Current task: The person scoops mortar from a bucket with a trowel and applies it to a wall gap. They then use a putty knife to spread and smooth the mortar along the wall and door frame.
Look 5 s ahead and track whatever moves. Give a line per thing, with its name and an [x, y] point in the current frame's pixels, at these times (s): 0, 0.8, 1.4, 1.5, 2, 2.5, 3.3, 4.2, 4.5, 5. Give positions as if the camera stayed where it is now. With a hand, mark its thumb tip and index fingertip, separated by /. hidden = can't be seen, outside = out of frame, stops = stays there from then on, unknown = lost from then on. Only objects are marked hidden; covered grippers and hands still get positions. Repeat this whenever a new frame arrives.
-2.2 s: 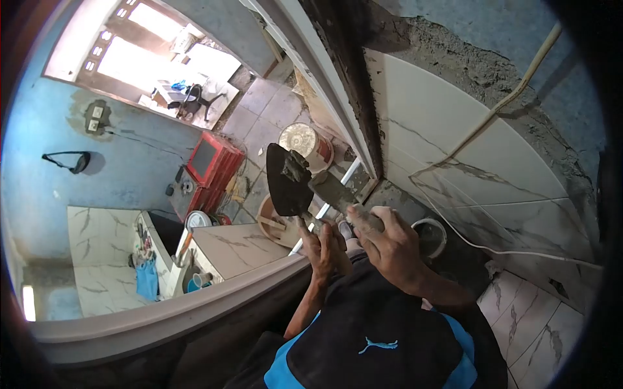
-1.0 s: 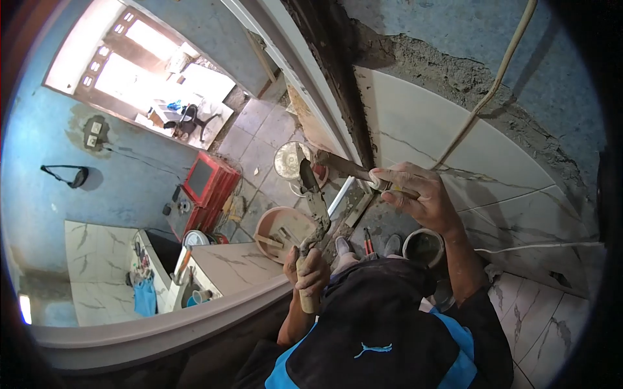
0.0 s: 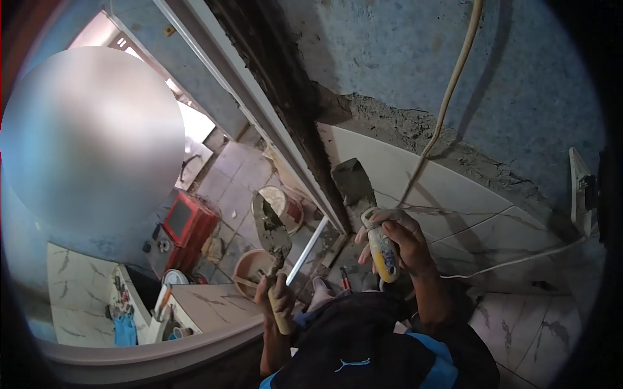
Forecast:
pointed mortar trowel with wooden handle: [275, 245] [267, 231] [275, 236] [280, 224] [270, 211] [258, 214] [261, 215] [258, 220] [263, 218] [267, 218]
yellow-handled putty knife: [371, 218] [321, 210] [299, 208] [303, 201] hidden hidden hidden hidden hidden hidden
left hand: [259, 276]/[274, 274] [287, 269]/[270, 246] [282, 261]/[253, 236] [287, 262]/[265, 240] [282, 241]/[269, 225] [274, 241]/[256, 227] [274, 244]/[262, 229] [276, 251]/[264, 240] [275, 247]/[268, 235] [279, 248]/[274, 239]
right hand: [391, 220]/[372, 215] [316, 218]/[330, 192] [286, 228]/[305, 193] [291, 226]/[314, 181] unknown

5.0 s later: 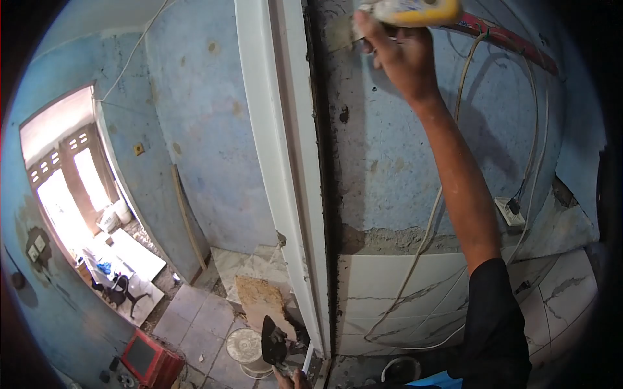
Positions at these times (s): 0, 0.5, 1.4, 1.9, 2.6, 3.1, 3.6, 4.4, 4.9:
yellow-handled putty knife: [387, 14] [376, 4] [381, 9] [380, 1] outside outside outside [407, 66] [303, 35]
right hand: [362, 17]/[365, 10] outside [365, 9]/[366, 5] outside outside outside outside [392, 71]/[392, 53] [295, 51]/[310, 31]

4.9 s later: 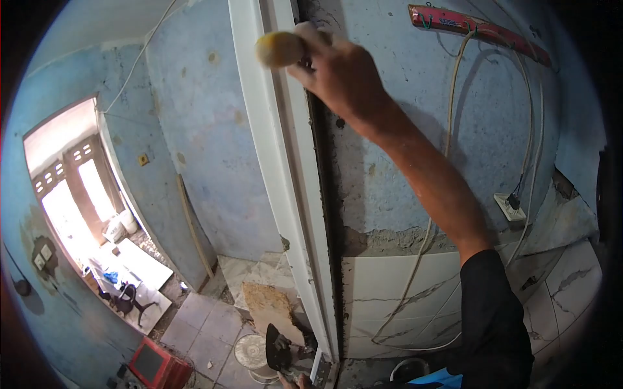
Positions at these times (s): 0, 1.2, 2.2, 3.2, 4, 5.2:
pointed mortar trowel with wooden handle: [277, 358] [280, 357] [279, 358] [281, 354] [295, 344] [293, 356]
yellow-handled putty knife: [292, 47] [372, 37] [359, 9] [367, 19] [359, 302] [387, 123]
left hand: [303, 378]/[291, 372] [304, 377]/[299, 375] [301, 373]/[291, 365] [297, 345]/[280, 334] [321, 367]/[294, 357] [316, 374]/[287, 367]
right hand: [286, 62]/[298, 42] [357, 45]/[355, 35] [349, 6]/[345, 7] [349, 24]/[348, 20] [355, 308]/[354, 293] [372, 125]/[377, 111]

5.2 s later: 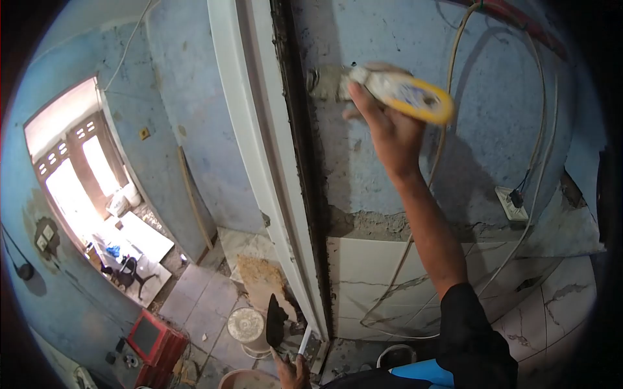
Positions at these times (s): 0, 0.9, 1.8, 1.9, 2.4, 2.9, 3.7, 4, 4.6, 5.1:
pointed mortar trowel with wooden handle: [276, 336] [267, 336] [266, 337] [265, 337] [268, 335] [264, 336] [266, 333] [266, 335] stops
yellow-handled putty knife: [375, 86] [354, 40] [351, 23] [348, 25] [374, 72] [298, 34] outside [331, 21] [357, 63] [272, 87]
left hand: [297, 357]/[269, 347] [288, 359]/[264, 347] [286, 357]/[285, 360] [287, 357]/[285, 360] [287, 355]/[283, 355] [285, 358]/[283, 359] [286, 355]/[282, 355] [287, 358]/[284, 358] [286, 358]/[281, 353] [285, 360]/[258, 347]
right hand: [355, 87]/[364, 72] [328, 43]/[337, 25] [329, 27]/[337, 8] [329, 38]/[335, 13] [355, 83]/[363, 57] [275, 53]/[286, 31] [314, 0]/outside [311, 37]/[316, 8] [329, 75]/[340, 49] [278, 101]/[275, 66]

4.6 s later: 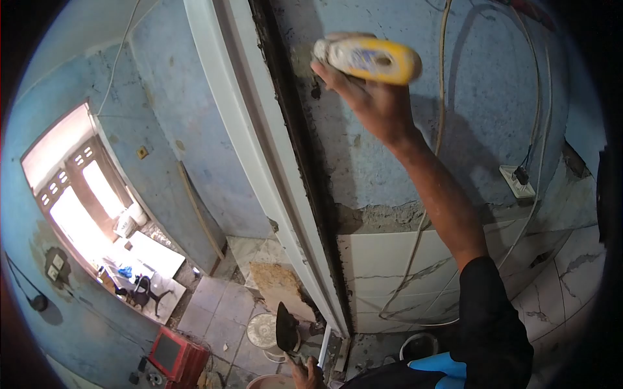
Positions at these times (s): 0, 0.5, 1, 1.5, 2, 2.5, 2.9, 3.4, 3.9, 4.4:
yellow-handled putty knife: [346, 56] [263, 90] [326, 30] [360, 102] [331, 33] [308, 0] outside outside outside outside
left hand: [308, 358]/[303, 355] [307, 361]/[279, 351] [305, 358]/[304, 358] [307, 359]/[286, 350] [308, 358]/[305, 357] [306, 353]/[302, 351] [304, 354]/[304, 355] [303, 356]/[302, 358] [305, 355]/[299, 352] [303, 355]/[296, 351]
right hand: [320, 72]/[327, 44] [271, 104]/[264, 70] [309, 42]/[314, 17] [341, 113]/[344, 90] [309, 41]/[317, 37] outside outside outside outside outside

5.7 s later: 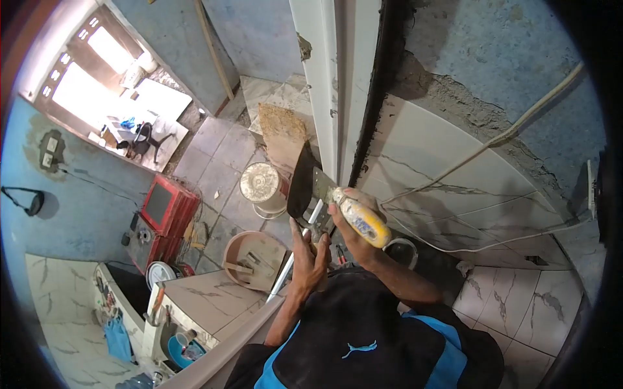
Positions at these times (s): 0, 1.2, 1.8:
pointed mortar trowel with wooden handle: [300, 199] [284, 200] [283, 197]
left hand: [325, 237]/[290, 215] [302, 231]/[286, 218] [299, 225]/[284, 214]

